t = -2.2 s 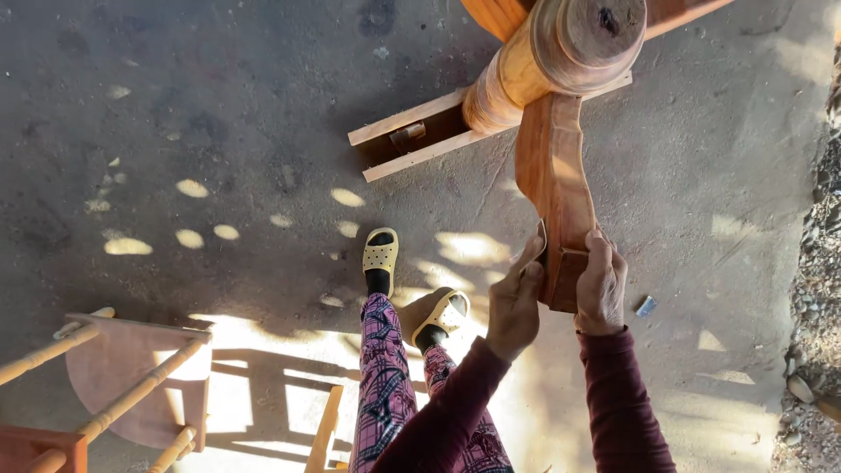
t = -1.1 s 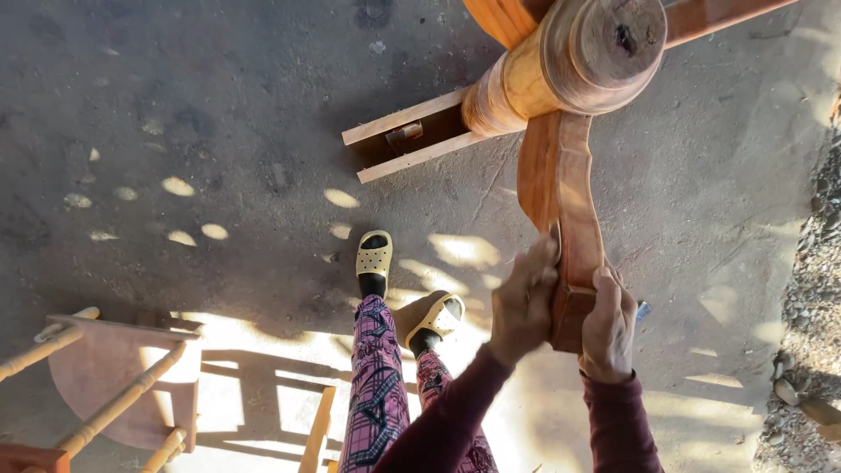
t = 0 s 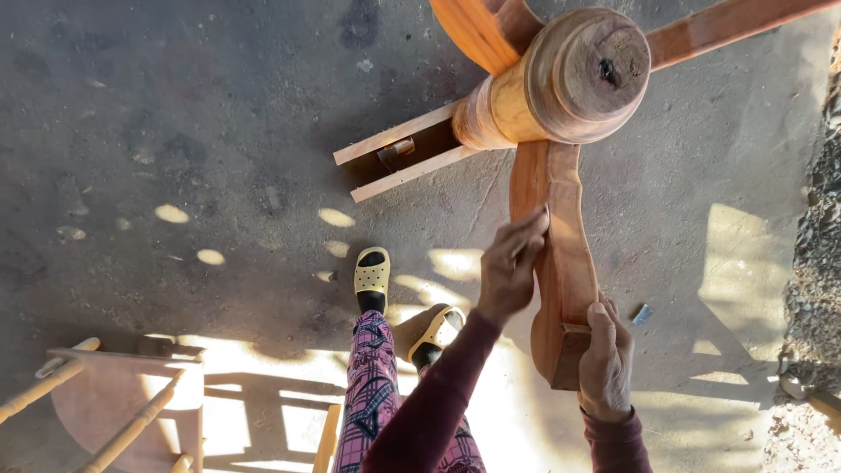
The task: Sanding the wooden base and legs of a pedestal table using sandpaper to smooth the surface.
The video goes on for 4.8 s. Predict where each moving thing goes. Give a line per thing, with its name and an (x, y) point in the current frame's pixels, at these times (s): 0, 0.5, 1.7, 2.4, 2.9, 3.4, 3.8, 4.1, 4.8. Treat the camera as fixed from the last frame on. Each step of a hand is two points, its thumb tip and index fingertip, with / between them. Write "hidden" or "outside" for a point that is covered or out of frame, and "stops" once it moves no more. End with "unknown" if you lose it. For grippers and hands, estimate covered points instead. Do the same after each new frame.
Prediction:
small folded piece of sandpaper: (544, 217) (538, 244) (540, 155) (526, 221) (521, 209) (516, 198) (513, 227) (512, 159) (524, 154)
left hand: (540, 239)/(545, 217) (536, 252)/(540, 232) (540, 171)/(540, 149) (521, 246)/(526, 219) (515, 236)/(518, 202) (512, 227)/(517, 201) (511, 246)/(514, 224) (511, 160)/(514, 153) (524, 174)/(523, 151)
right hand: (599, 307)/(573, 289) (596, 308)/(570, 291) (594, 303)/(568, 296) (591, 302)/(564, 292) (590, 304)/(565, 296) (591, 310)/(567, 309) (592, 312)/(569, 307) (590, 306)/(569, 294) (580, 77)/(622, 2)

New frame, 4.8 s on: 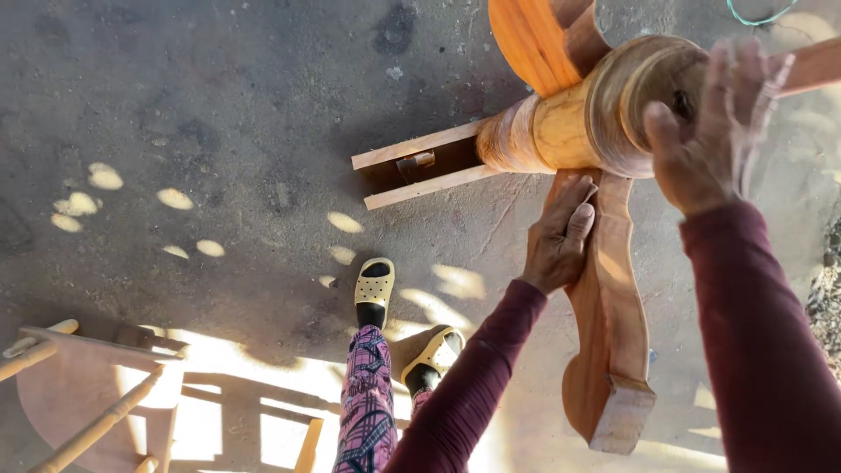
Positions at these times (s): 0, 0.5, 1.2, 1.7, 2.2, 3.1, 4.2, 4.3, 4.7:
small folded piece of sandpaper: (587, 188) (575, 182) (569, 230) (555, 255) (547, 245) (546, 214) (554, 253) (564, 214) (573, 241)
left hand: (585, 210)/(585, 185) (569, 191)/(571, 174) (567, 248)/(576, 233) (557, 266)/(566, 255) (547, 266)/(546, 244) (541, 232)/(543, 210) (553, 273)/(553, 247) (561, 231)/(566, 210) (568, 268)/(567, 240)
right hand: (664, 116)/(727, 44) (655, 99)/(710, 47) (628, 110)/(696, 61) (626, 106)/(695, 58) (628, 104)/(695, 56) (628, 109)/(692, 62) (623, 111)/(688, 64) (624, 109)/(690, 60) (630, 104)/(696, 58)

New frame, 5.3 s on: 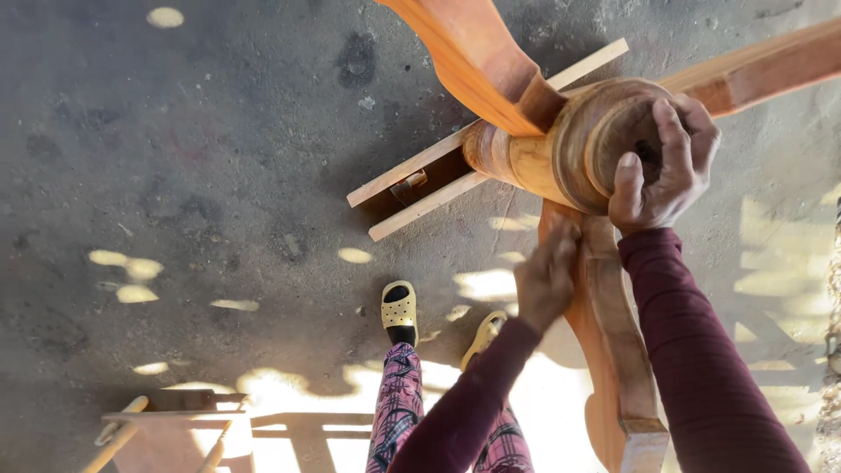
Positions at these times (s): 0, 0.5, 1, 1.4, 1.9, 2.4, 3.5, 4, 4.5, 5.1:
small folded piece of sandpaper: (569, 231) (602, 253) (625, 286) (824, 426) (669, 357) (691, 381) (652, 219) (653, 313) (649, 221) (629, 225)
left hand: (568, 246)/(564, 223) (604, 276)/(597, 248) (604, 293)/(626, 284) outside (692, 363)/(672, 333) (706, 111)/(712, 82) (716, 91)/(722, 67) (717, 90)/(727, 65) (717, 98)/(728, 71) (733, 96)/(745, 70)
right hand: (631, 155)/(660, 101) (653, 144)/(687, 93) (725, 252)/(736, 201) (802, 424)/(759, 345) (677, 368)/(681, 323) (703, 395)/(663, 348) (650, 240)/(655, 198) (667, 323)/(648, 291) (649, 235)/(648, 208) (641, 234)/(629, 217)

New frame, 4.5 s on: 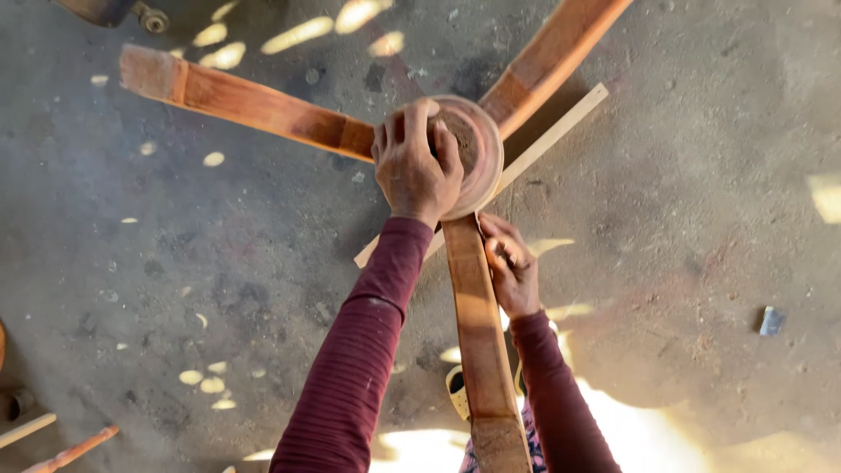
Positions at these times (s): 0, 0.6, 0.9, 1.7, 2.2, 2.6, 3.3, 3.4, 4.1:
small folded piece of sandpaper: (484, 234) (484, 241) (491, 278) (488, 256) (493, 302) (508, 398) (508, 452) (501, 404) (530, 472)
left hand: (440, 125)/(433, 105) (445, 122)/(436, 101) (443, 120)/(432, 96) (443, 122)/(436, 102) (442, 129)/(432, 107) (457, 220)/(437, 168) (457, 411)/(464, 341) (455, 405)/(463, 337) (484, 394)/(470, 330)
right hand: (486, 247)/(482, 222) (496, 247)/(484, 234) (500, 299)/(492, 259) (496, 267)/(489, 237) (509, 317)/(493, 273) (534, 445)/(512, 377) outside/(513, 406) (523, 455)/(508, 383) outside/(523, 411)

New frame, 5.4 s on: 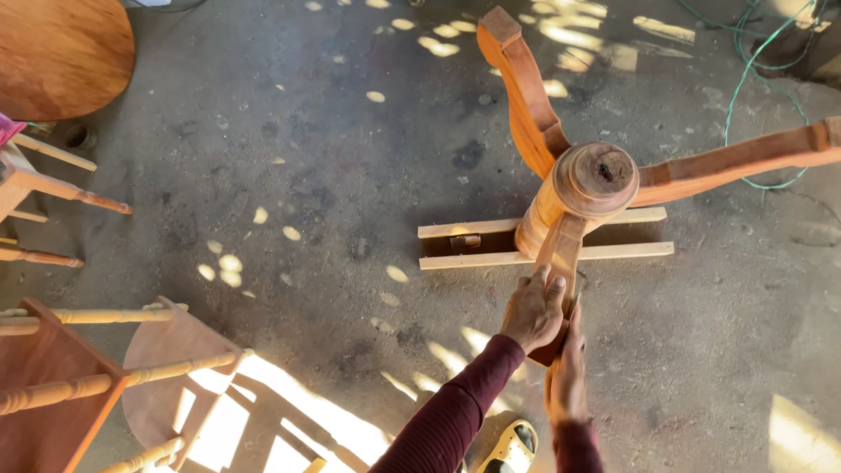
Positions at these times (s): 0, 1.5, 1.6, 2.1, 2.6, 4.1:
small folded piece of sandpaper: (570, 328) (591, 289) (595, 262) (573, 268) (576, 284) (586, 278)
left hand: (560, 281)/(544, 268) (563, 363)/(564, 324) (560, 359)/(563, 328) (559, 381)/(563, 348) (550, 377)/(557, 347) (550, 357)/(563, 348)
right hand: (575, 323)/(570, 300) (592, 341)/(590, 296) (592, 334)/(588, 290) (581, 313)/(581, 266) (588, 313)/(583, 272) (591, 297)/(587, 261)

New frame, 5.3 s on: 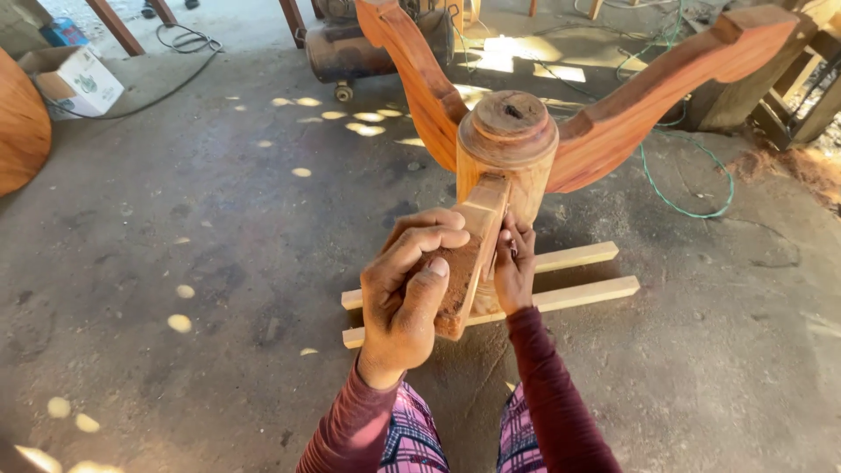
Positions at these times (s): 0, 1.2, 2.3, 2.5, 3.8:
small folded piece of sandpaper: (507, 230) (501, 241) (488, 253) (470, 323) (506, 222)
right hand: (501, 233)/(503, 211) (504, 262)/(509, 213) (485, 328)/(499, 237) (474, 380)/(488, 283) (507, 266)/(494, 233)

